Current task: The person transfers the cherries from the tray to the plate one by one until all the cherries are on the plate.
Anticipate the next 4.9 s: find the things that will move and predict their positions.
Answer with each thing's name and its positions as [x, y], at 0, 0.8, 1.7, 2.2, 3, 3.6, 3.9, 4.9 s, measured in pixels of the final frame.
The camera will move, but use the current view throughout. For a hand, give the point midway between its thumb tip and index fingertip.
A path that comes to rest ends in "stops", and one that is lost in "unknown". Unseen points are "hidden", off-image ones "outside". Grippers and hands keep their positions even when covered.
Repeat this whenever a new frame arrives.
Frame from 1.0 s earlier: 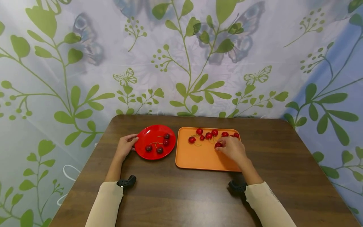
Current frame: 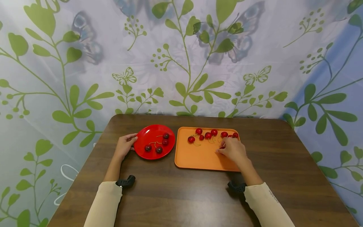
red cherry: [221, 148] [223, 147] [209, 144] [197, 144] [181, 136] [173, 130] [168, 129] [164, 129]
right hand: [222, 151] [224, 148] [210, 146] [198, 146] [182, 137] [173, 132] [169, 131] [165, 131]

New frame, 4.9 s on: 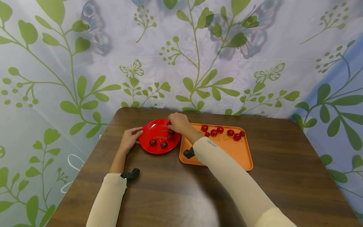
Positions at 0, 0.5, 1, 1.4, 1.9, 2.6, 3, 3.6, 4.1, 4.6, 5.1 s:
right hand: [171, 126] [170, 128] [170, 128] [170, 122] [177, 119] [190, 125] [199, 127] [217, 129] [234, 126] [237, 127] [239, 131]

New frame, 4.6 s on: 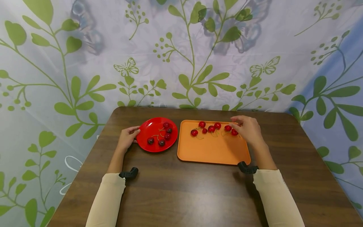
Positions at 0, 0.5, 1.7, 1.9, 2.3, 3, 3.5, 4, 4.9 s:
pair of red cherries with linked stems: [231, 131] [231, 131] [231, 131] [231, 131] [231, 131] [231, 130] [229, 128] [223, 127] [207, 130]
right hand: [234, 123] [236, 127] [237, 131] [237, 133] [237, 134] [237, 132] [235, 129] [230, 128] [212, 132]

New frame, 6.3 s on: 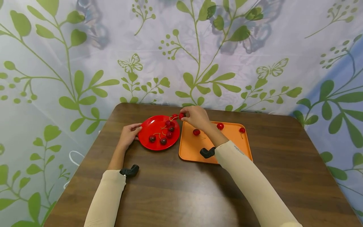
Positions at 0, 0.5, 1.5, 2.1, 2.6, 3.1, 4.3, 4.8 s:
pair of red cherries with linked stems: [178, 117] [170, 118] [162, 119] stops
right hand: [183, 117] [174, 117] [166, 119] [166, 120] [168, 118] [177, 121] [206, 128] [201, 130]

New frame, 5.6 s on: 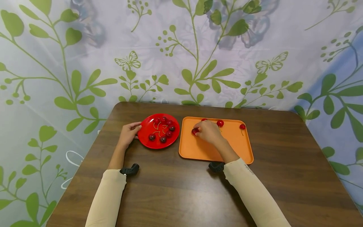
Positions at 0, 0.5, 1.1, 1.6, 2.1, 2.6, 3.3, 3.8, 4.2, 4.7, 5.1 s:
dark red cherry: [195, 131] [194, 132] [195, 131] [194, 131] [194, 130] [193, 131] [190, 131] [179, 129] [167, 131] [156, 131] [150, 130]
right hand: [197, 132] [198, 129] [196, 132] [198, 130] [195, 133] [195, 134] [192, 132] [180, 130] [168, 133] [158, 132] [151, 132]

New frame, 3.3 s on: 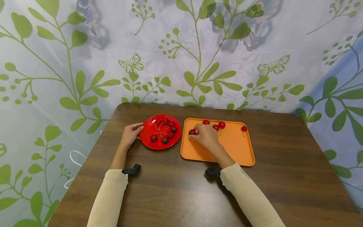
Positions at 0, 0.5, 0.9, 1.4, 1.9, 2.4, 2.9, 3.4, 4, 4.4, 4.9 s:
dark red cherry: [192, 132] [181, 130] [169, 132] [159, 132] [152, 131] [150, 133] stops
right hand: [194, 134] [182, 132] [171, 134] [160, 133] [153, 133] [152, 135] [154, 137] [155, 137] [161, 134] [173, 133] [190, 130]

